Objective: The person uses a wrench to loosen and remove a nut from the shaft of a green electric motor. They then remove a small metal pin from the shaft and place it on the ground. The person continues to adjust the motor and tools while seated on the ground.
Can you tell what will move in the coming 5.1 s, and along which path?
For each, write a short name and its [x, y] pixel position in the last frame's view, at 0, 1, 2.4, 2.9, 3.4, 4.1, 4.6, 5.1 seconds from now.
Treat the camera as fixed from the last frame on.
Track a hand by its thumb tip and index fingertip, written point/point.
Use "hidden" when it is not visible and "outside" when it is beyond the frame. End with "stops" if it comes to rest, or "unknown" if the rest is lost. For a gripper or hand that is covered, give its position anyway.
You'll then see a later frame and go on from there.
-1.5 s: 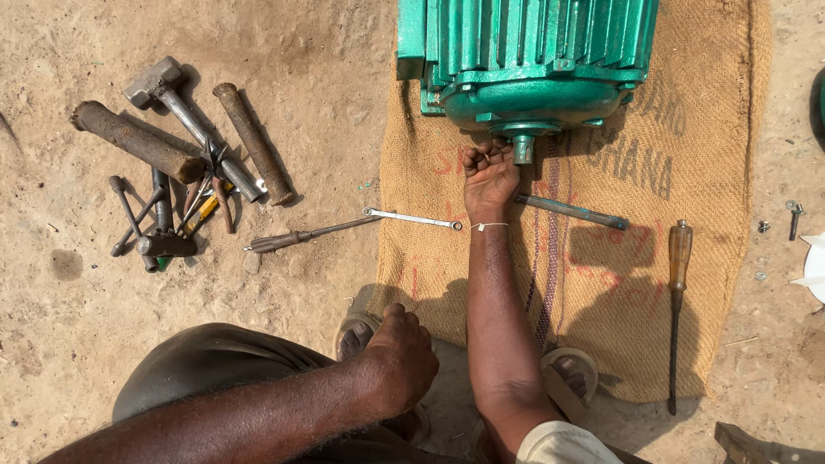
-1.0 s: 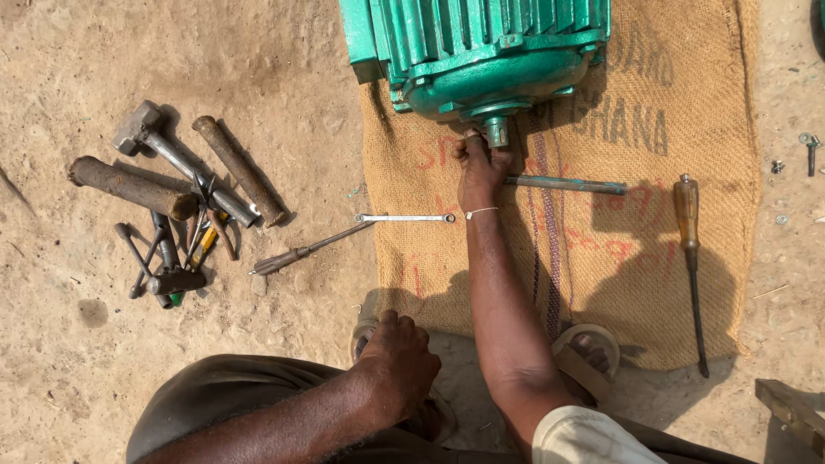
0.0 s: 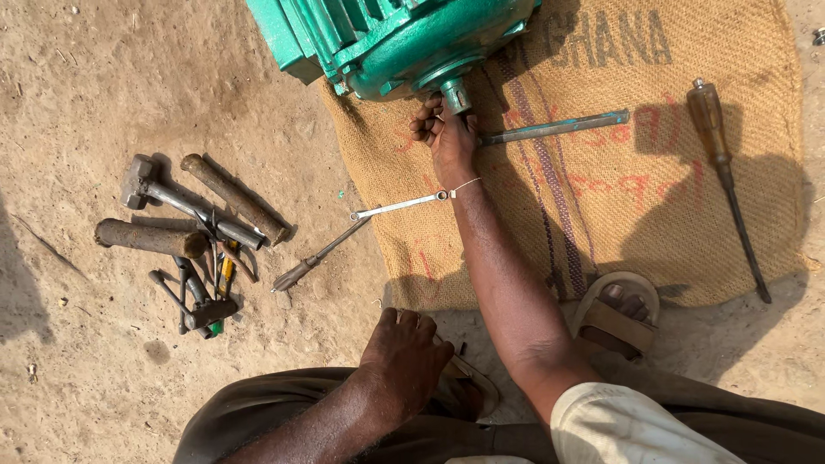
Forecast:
small rusty bolt with green head: hidden hidden hidden [451, 124] [631, 79] [682, 63] outside outside
left hand: [423, 388]/[433, 352] [419, 393]/[428, 355] [418, 388]/[437, 347] [429, 385]/[446, 348] [456, 373]/[460, 352] [459, 372]/[471, 345] [465, 372]/[474, 345] [471, 383]/[474, 350]
right hand: [443, 97]/[432, 101] [432, 90]/[427, 92] [433, 101]/[455, 87] [443, 123]/[452, 118] [614, 92]/[606, 84] [667, 76]/[657, 66] [795, 71]/outside [522, 162]/[529, 137]

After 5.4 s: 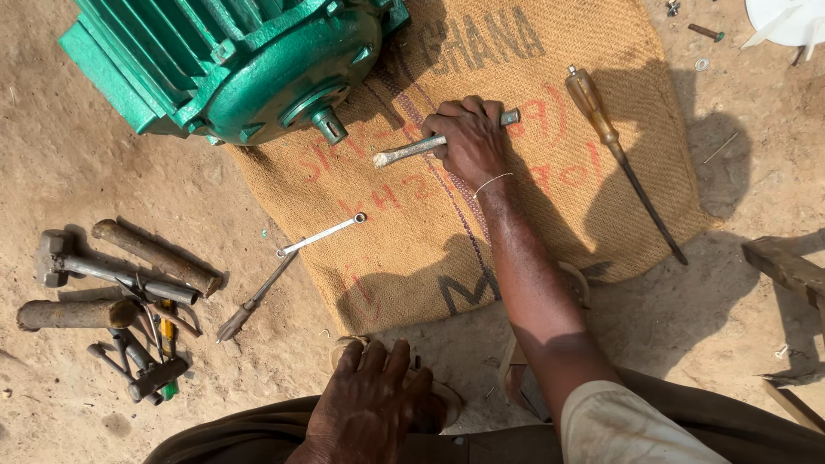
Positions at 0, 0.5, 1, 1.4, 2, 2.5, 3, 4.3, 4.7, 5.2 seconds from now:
blue-grey steel chisel: [445, 139] [541, 212] stops
left hand: [416, 407]/[420, 370] [416, 408]/[422, 369] [369, 400]/[387, 358] [368, 404]/[387, 362] [380, 414]/[380, 378] [375, 423]/[386, 380] [374, 423]/[387, 378] [389, 434]/[384, 387] [342, 400]/[349, 358] [344, 357]/[348, 329]
right hand: [438, 152]/[433, 142] [491, 149]/[498, 140] [306, 114]/[352, 88] [318, 115]/[358, 85] [415, 112]/[403, 131] [395, 110]/[388, 106] [391, 102]/[379, 79] [369, 97]/[394, 59] [369, 119]/[377, 78] [421, 87]/[440, 43]

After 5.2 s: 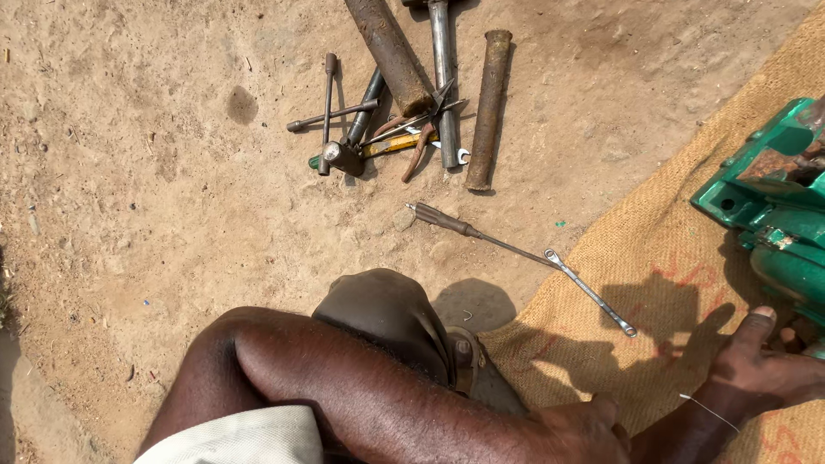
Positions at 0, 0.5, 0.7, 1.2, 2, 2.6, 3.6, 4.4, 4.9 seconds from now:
left hand: outside/[590, 449] outside outside [550, 433]/[557, 429] [521, 400]/[548, 371] [507, 346]/[537, 316] [503, 357]/[540, 326] [512, 350]/[543, 320] unknown
right hand: [758, 328]/outside [727, 310]/outside [717, 301]/outside [716, 308]/outside [744, 307]/outside [809, 321]/outside [803, 323]/outside [818, 338]/outside [682, 453]/[666, 423]

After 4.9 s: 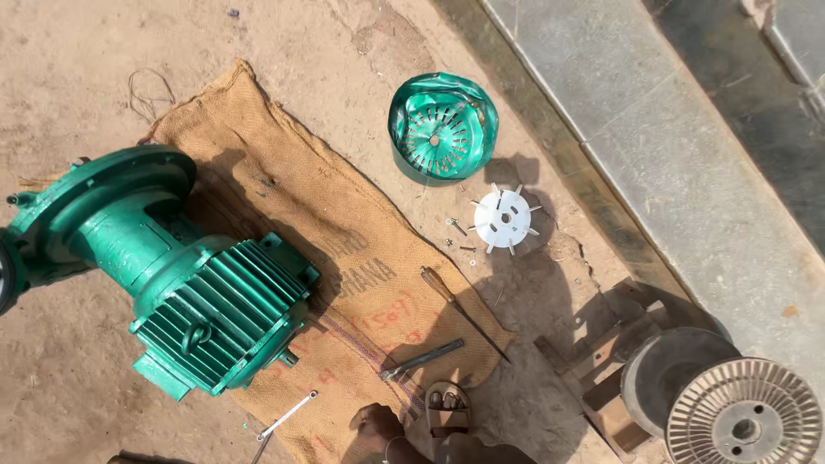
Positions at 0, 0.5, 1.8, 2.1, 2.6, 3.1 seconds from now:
right hand: [348, 412]/[346, 402] [739, 246]/[723, 248] outside outside outside unknown

